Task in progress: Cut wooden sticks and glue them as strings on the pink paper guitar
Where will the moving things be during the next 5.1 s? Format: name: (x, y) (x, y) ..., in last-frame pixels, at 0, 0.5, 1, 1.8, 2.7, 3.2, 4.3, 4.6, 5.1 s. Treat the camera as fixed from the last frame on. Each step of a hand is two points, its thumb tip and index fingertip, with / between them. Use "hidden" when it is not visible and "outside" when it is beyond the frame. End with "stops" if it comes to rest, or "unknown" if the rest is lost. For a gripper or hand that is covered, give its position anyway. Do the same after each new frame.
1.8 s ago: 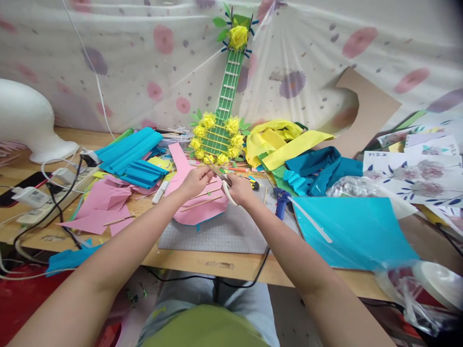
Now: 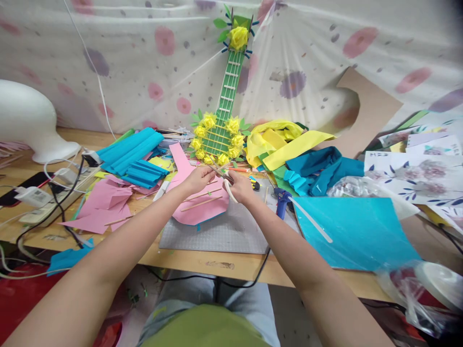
white-handled scissors: (227, 183) (226, 183) (229, 182) (240, 196) stops
thin wooden stick: (218, 170) (218, 169) (219, 171) (214, 173) (188, 183) (192, 183) (194, 167) (198, 166) (190, 165)
left hand: (216, 173)/(217, 179) (214, 171)/(211, 179) (218, 171)/(215, 178) (210, 174)/(210, 177) (230, 193)/(214, 189) (231, 188)/(219, 187) (195, 174)/(192, 174) (198, 171)/(197, 175) (191, 167)/(188, 169)
right hand: (225, 183)/(227, 183) (223, 181)/(226, 182) (226, 182)/(228, 182) (241, 200)/(247, 197) (220, 169)/(220, 183) (227, 167)/(226, 181) (241, 198)/(247, 191) stops

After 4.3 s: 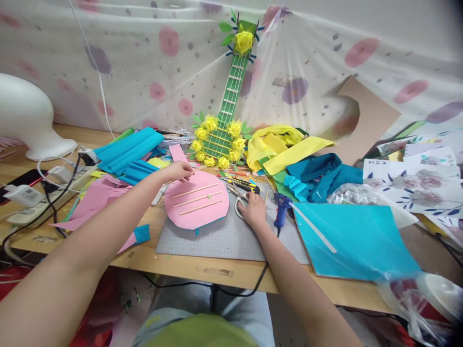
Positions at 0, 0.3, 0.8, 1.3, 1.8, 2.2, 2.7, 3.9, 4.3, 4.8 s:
thin wooden stick: (194, 169) (198, 168) (190, 166) (202, 169) (208, 168) (213, 167) (218, 166) (197, 181) (190, 180) (191, 182)
left hand: (195, 176)/(192, 177) (198, 174)/(197, 177) (191, 169)/(188, 171) (230, 178)/(226, 182) (234, 161)/(233, 162) (220, 168)/(218, 169) (213, 168)/(212, 165) (182, 187)/(180, 187) (171, 175)/(169, 179) (180, 183)/(177, 183)
right hand: (241, 202)/(247, 195) (241, 201)/(247, 196) (241, 203)/(245, 198) (245, 198)/(249, 191) (252, 194)/(248, 196) (252, 193)/(248, 196) (254, 193)/(250, 196) (216, 179)/(215, 174) (211, 175)/(210, 177) (210, 178)/(210, 178)

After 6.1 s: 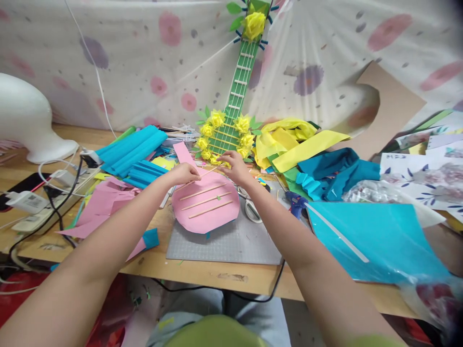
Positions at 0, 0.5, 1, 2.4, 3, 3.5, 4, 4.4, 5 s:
thin wooden stick: (208, 173) (200, 182) (199, 183) (199, 178) (203, 183) stops
left hand: (200, 180)/(198, 181) (201, 180)/(201, 180) (186, 175)/(185, 175) (190, 181)/(185, 182) (191, 186)/(187, 187) stops
right hand: (219, 167)/(218, 162) (219, 175)/(219, 176) (216, 178)/(216, 177) (215, 172)/(215, 172) (219, 176)/(219, 177) stops

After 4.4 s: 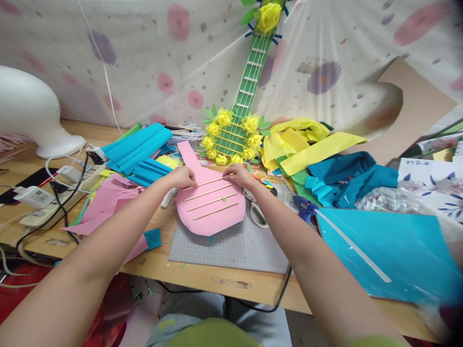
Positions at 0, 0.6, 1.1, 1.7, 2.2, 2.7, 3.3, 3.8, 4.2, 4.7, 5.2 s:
white-handled scissors: (255, 208) (255, 208) (255, 208) (255, 208) (257, 208) (252, 203) (245, 195) stops
thin wooden stick: (208, 182) (208, 182) (220, 173) (232, 179) (224, 182) (226, 170) (230, 172) (235, 173) stops
left hand: (197, 187)/(192, 187) (197, 187)/(191, 186) (219, 180)/(217, 182) (232, 185)/(230, 190) (223, 183)/(223, 188) (224, 177)/(226, 181) (229, 177)/(230, 184) (234, 177)/(233, 185) (236, 174)/(234, 182) (230, 181)/(231, 187) (234, 178)/(231, 185)
right hand: (224, 178)/(223, 177) (224, 177)/(223, 178) (225, 177)/(224, 179) (237, 180)/(236, 178) (258, 212)/(264, 206) unknown

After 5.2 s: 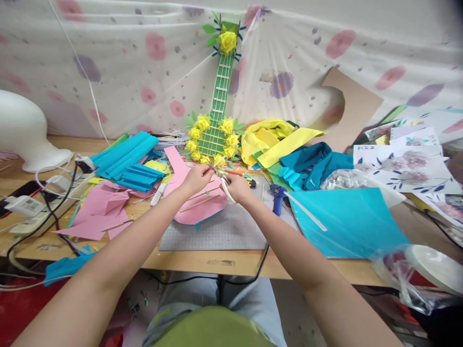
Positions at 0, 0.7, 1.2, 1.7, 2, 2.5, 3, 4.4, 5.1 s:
thin wooden stick: (216, 168) (216, 169) (217, 170) (215, 169) (214, 171) (215, 174) (216, 171) (212, 173) (204, 159)
left hand: (212, 171)/(210, 178) (212, 175)/(211, 182) (212, 176)/(211, 184) (211, 175)/(209, 184) (210, 175)/(209, 182) (211, 176)/(208, 185) (211, 175)/(213, 183) (207, 174)/(205, 183) (202, 166)/(204, 172)
right hand: (221, 184)/(225, 187) (221, 187)/(225, 189) (223, 187)/(226, 186) (220, 186)/(224, 187) (220, 188)/(225, 189) (221, 187)/(225, 187) (222, 187)/(226, 187) (218, 182)/(218, 177) (223, 184)/(225, 180)

